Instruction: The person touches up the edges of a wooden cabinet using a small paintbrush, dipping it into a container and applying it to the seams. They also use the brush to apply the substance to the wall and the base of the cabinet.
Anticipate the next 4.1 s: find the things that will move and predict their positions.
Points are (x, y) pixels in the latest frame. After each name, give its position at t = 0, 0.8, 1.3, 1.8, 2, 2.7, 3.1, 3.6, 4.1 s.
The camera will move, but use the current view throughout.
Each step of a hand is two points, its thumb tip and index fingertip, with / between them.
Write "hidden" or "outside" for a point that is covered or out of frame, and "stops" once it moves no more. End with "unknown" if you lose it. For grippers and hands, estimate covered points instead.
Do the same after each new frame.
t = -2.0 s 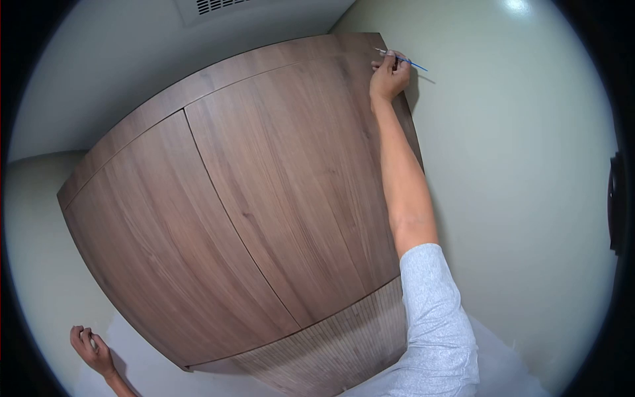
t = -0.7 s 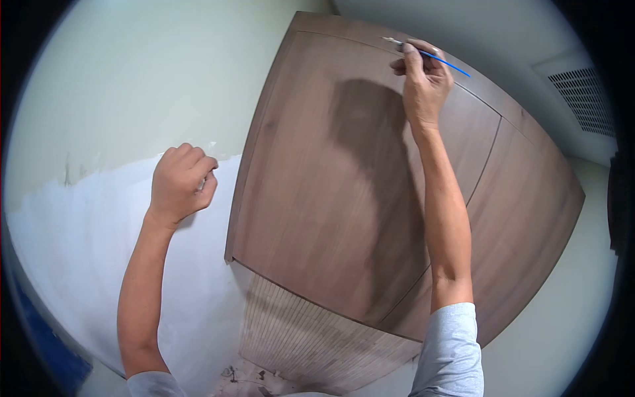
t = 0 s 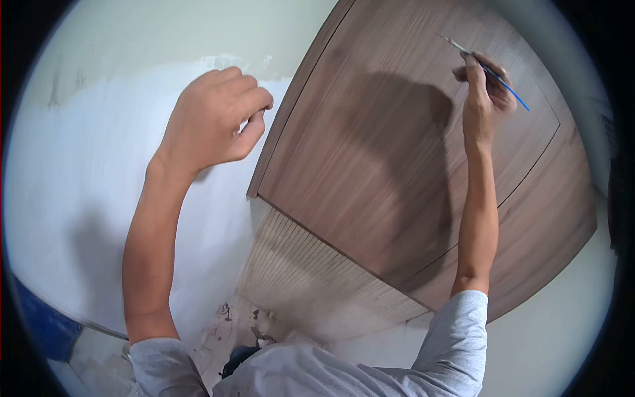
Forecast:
small blue paintbrush: (484, 67) (475, 208) (380, 235) (276, 216) stops
right hand: (474, 60)/(475, 54) (472, 204)/(477, 198) (371, 225)/(376, 223) (275, 213)/(276, 213) (270, 212)/(272, 211) stops

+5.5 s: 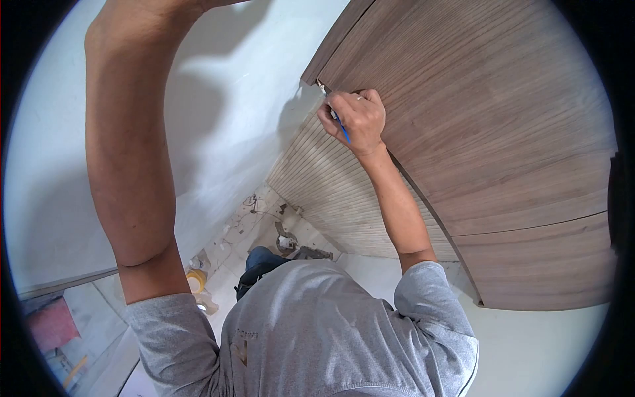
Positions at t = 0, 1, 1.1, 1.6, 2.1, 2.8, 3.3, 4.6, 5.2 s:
small blue paintbrush: (334, 111) (348, 98) (346, 100) (359, 125) (420, 207) (518, 263) (508, 261) stops
right hand: (331, 102)/(335, 108) (341, 88)/(345, 92) (343, 91)/(346, 95) (356, 117)/(358, 118) (416, 198)/(420, 201) (518, 257)/(523, 259) (507, 258)/(511, 258) stops

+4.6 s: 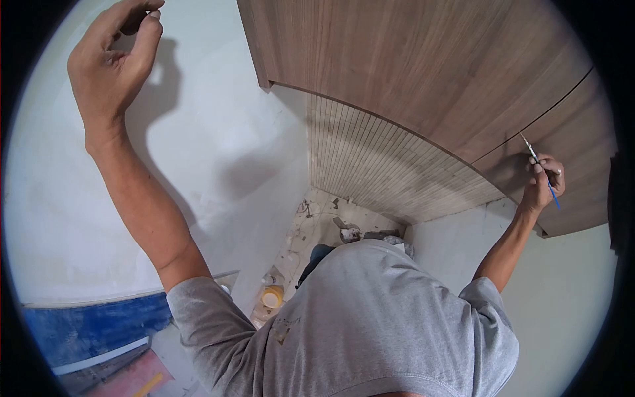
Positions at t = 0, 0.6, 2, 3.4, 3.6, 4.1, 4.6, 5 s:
small blue paintbrush: (540, 167) (541, 170) (426, 194) (370, 188) (357, 177) (333, 144) (292, 111) (286, 100)
left hand: (147, 19)/(156, 2) (144, 23)/(147, 6) (142, 32)/(140, 22) (170, 124)/(167, 119) (237, 162)/(242, 158) (236, 194)/(238, 194) (242, 199)/(242, 200) (242, 200)/(243, 200)
right hand: (538, 165)/(542, 164) (538, 165)/(543, 164) (414, 196)/(416, 192) (364, 186)/(367, 185) (352, 171)/(354, 171) (333, 136)/(329, 136) (290, 108)/(285, 109) (283, 98)/(279, 99)

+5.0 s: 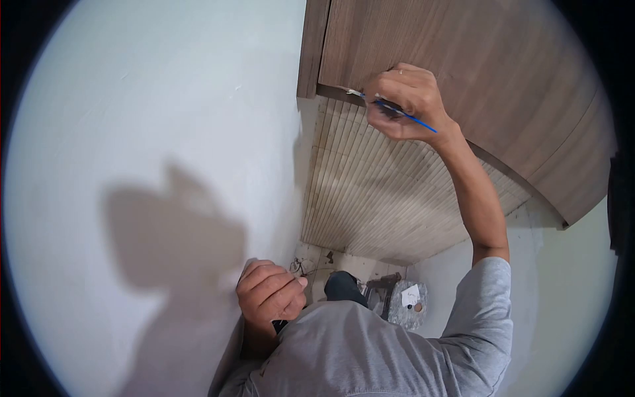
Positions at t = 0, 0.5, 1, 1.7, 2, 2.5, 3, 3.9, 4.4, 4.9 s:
small blue paintbrush: (387, 106) (379, 102) (374, 102) (377, 104) (380, 106) (375, 103) (371, 103) (382, 108) stops
right hand: (377, 103)/(380, 102) (366, 100)/(369, 99) (362, 97)/(362, 99) (364, 100)/(367, 100) (367, 102)/(369, 103) (364, 100)/(367, 99) (362, 99)/(362, 99) (369, 102)/(368, 103) (371, 105)/(376, 107) (373, 108)/(373, 107)

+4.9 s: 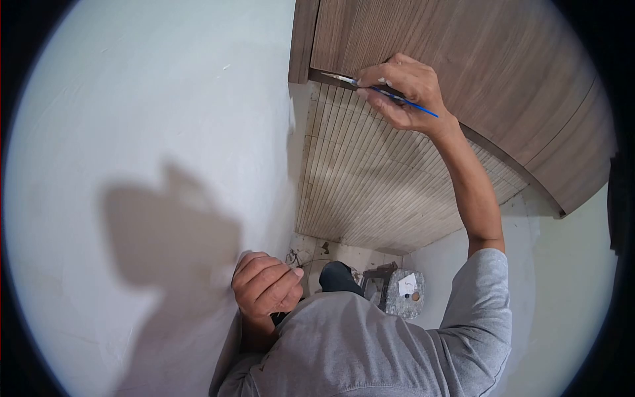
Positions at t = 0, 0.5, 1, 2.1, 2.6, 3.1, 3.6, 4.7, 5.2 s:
small blue paintbrush: (380, 91) (381, 95) (382, 96) (383, 97) (390, 98) (383, 97) (382, 96) (387, 98) (393, 100)
right hand: (367, 90)/(367, 89) (369, 92)/(367, 92) (369, 90)/(368, 91) (371, 90)/(369, 90) (379, 92)/(378, 93) (372, 91)/(369, 90) (371, 89)/(369, 89) (376, 92)/(376, 92) (381, 96)/(381, 93)

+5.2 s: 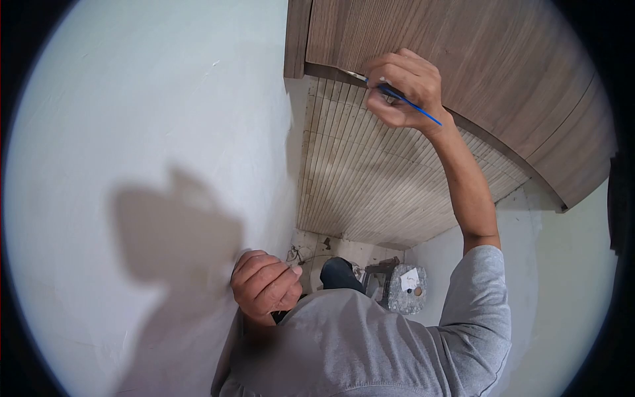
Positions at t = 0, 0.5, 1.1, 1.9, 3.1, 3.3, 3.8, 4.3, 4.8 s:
small blue paintbrush: (391, 93) (390, 92) (418, 90) (409, 302) (427, 295) (427, 294) (424, 299) (424, 307) (445, 268)
left hand: (286, 271)/(297, 269) (286, 270)/(297, 270) (287, 268)/(293, 270) (278, 240)/(283, 237) (303, 395)/(297, 389) (310, 393)/(304, 388) (312, 388)/(307, 383) (313, 364)/(308, 360) (306, 295)/(306, 286)
right hand: (379, 89)/(379, 86) (379, 89)/(379, 85) (410, 91)/(408, 85) (406, 299)/(406, 298) (426, 295)/(426, 294) (425, 294)/(425, 293) (423, 298)/(424, 297) (426, 301)/(424, 301) (441, 265)/(441, 265)

